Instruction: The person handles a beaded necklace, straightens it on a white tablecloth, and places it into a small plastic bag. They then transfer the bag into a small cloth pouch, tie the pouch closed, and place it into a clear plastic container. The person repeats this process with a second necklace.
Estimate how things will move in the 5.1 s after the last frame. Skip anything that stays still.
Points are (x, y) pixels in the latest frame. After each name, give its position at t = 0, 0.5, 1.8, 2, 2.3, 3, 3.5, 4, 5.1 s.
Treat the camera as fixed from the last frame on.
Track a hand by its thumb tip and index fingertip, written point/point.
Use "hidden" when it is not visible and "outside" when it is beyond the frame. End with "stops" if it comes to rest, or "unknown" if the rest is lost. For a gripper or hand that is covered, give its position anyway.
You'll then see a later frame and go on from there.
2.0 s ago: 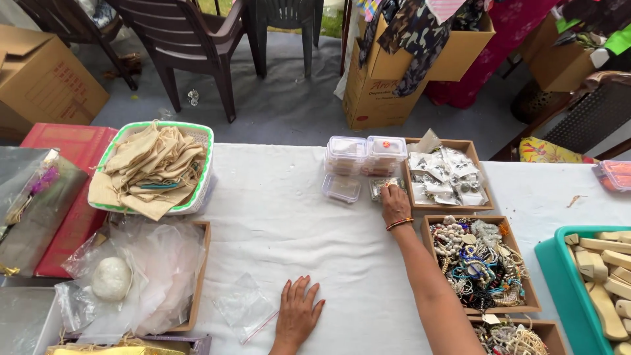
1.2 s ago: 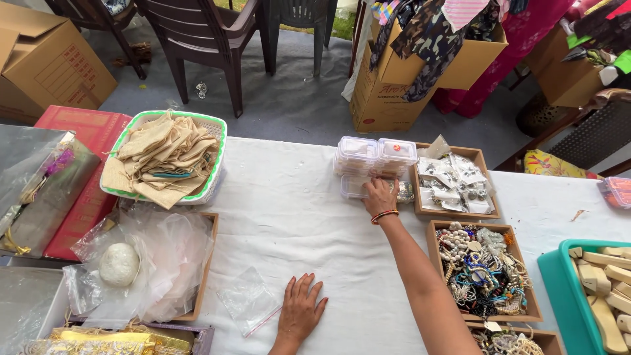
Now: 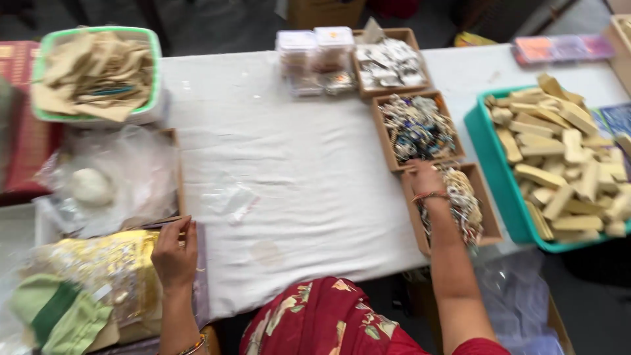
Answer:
thin beige beaded necklace: hidden (446, 183) (299, 191) (299, 189) (284, 191) (280, 183) (280, 174) (283, 175) (272, 181)
small clear zip bag: (232, 199) (229, 194) (217, 174) stops
left hand: (192, 223)/(188, 218) (259, 215)/(245, 202) (244, 218)/(238, 210) (277, 213)/(274, 207) (259, 201)/(250, 198) (255, 201)/(249, 188) (252, 200)/(248, 190) stops
right hand: (404, 174)/(409, 163) (441, 182)/(446, 180) (352, 187)/(361, 179) (316, 194)/(320, 178) (315, 209)/(313, 184) (290, 193)/(292, 175) (261, 200)/(265, 173) (254, 200)/(255, 175) (294, 178)/(301, 157)

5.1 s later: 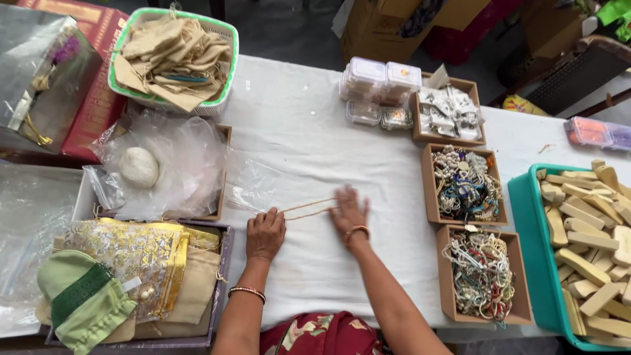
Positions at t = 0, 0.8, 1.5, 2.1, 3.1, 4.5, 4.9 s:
thin beige beaded necklace: (308, 208) (312, 213) (336, 220) (329, 218) (326, 211) (314, 223) (315, 221)
left hand: (283, 220)/(280, 214) (286, 220)/(273, 209) (300, 237)/(302, 230) (301, 237)/(298, 218) (296, 235)/(294, 214) (342, 249)/(334, 218) (337, 243)/(328, 212)
right hand: (329, 208)/(339, 188) (344, 204)/(349, 197) (302, 242)/(306, 215) (314, 234)/(321, 207) (351, 210)/(365, 194) (348, 237)/(351, 223) (349, 240)/(354, 223)

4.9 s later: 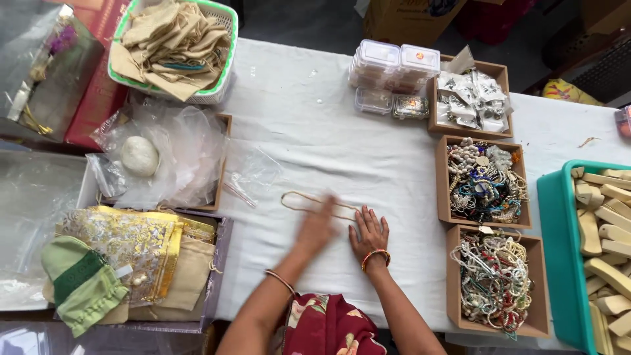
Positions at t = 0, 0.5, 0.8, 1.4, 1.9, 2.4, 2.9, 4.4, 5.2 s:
thin beige beaded necklace: (317, 206) (322, 204) (322, 207) (325, 208) (325, 207) (323, 208) (329, 209) (343, 215) (336, 211)
left hand: (339, 230)/(331, 198) (338, 231)/(331, 200) (295, 217)/(287, 193) (290, 216)/(290, 197) (296, 209)/(293, 203) (294, 215)/(298, 211) (294, 225)/(299, 215) (311, 246)/(312, 228) (299, 237)/(301, 220)
right hand: (352, 227)/(357, 211) (355, 226)/(360, 211) (356, 225)/(360, 213) (318, 218)/(338, 194) (361, 210)/(362, 201) (352, 214)/(348, 202) (315, 216)/(335, 191) (319, 217)/(324, 192) (317, 220)/(326, 194)

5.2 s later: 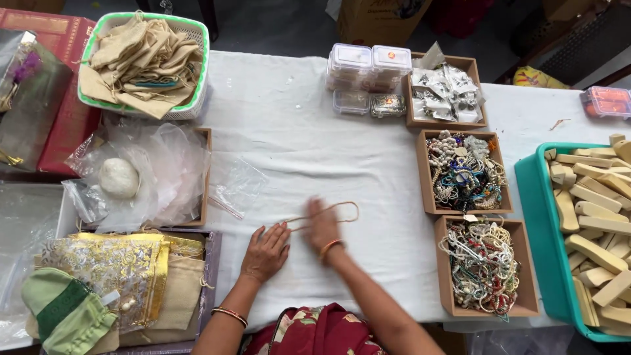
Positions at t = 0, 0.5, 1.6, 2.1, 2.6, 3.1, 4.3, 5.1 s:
thin beige beaded necklace: (321, 216) (299, 211) (293, 216) (308, 208) (294, 209) (313, 216) (303, 211) (306, 222)
left hand: (287, 246)/(288, 228) (305, 223)/(303, 205) (272, 243)/(270, 230) (273, 240)/(272, 224) (278, 246)/(276, 224) (291, 244)/(286, 216) (284, 245)/(275, 234) (276, 235)/(269, 215)
right hand: (303, 226)/(310, 200) (320, 208)/(324, 208) (316, 199)/(329, 179) (290, 223)/(295, 197) (291, 239)/(290, 220) (294, 225)/(301, 200) (343, 201)/(357, 186) (293, 231)/(296, 204)

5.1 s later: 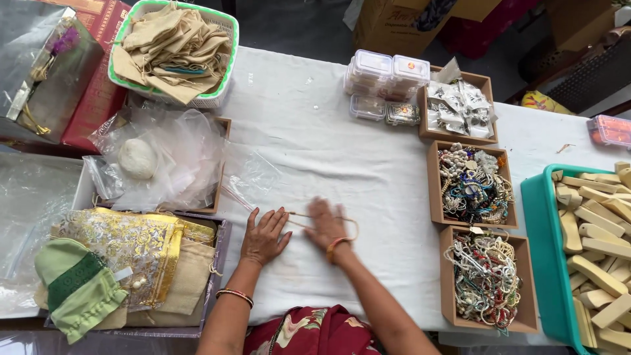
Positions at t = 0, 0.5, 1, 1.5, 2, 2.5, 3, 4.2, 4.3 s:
thin beige beaded necklace: (320, 223) (314, 215) (314, 213) (309, 206) (311, 211) (333, 211) (330, 215) (343, 222) (340, 220)
left hand: (290, 233)/(286, 212) (288, 229)/(281, 213) (289, 233)/(282, 213) (285, 229)/(277, 211) (282, 224)/(276, 211) (336, 215)/(330, 212) (324, 204)/(330, 199) (335, 223)/(333, 214) (339, 223)/(338, 220)
right hand: (306, 230)/(311, 204) (337, 231)/(345, 206) (346, 212)/(365, 196) (326, 202)/(343, 183) (391, 219)/(410, 208) (335, 218)/(330, 199) (336, 221)/(340, 223) (347, 216)/(350, 215) (347, 213)/(351, 214)

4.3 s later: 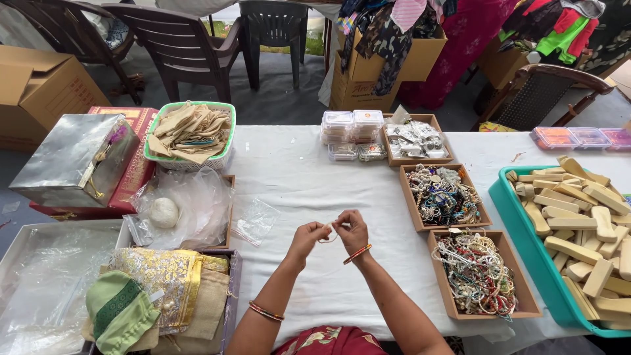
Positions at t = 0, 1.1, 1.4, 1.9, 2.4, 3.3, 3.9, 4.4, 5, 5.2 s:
thin beige beaded necklace: (328, 232) (318, 232) (321, 237) (312, 246) (306, 234) (310, 253) (320, 262) (323, 254) stops
small clear zip bag: (255, 222) (255, 222) (255, 222) (255, 222) (255, 222) (282, 218) (309, 238) (320, 232) (315, 233) (314, 238)
left hand: (327, 233)/(327, 233) (321, 236)/(320, 234) (318, 236)/(317, 232) (309, 242)/(305, 240) (305, 233)/(304, 230) (276, 228)/(278, 223) (306, 242)/(307, 236) (316, 238)/(314, 231) (313, 235)/(309, 233) (304, 234)/(308, 233)
right hand: (333, 225)/(336, 224) (325, 236)/(320, 227) (325, 236)/(321, 226) (321, 241)/(318, 236) (310, 233)/(305, 230) (313, 247)/(310, 242) (322, 256)/(318, 249) (325, 252)/(325, 236) (323, 249)/(319, 239) (323, 253)/(320, 245)

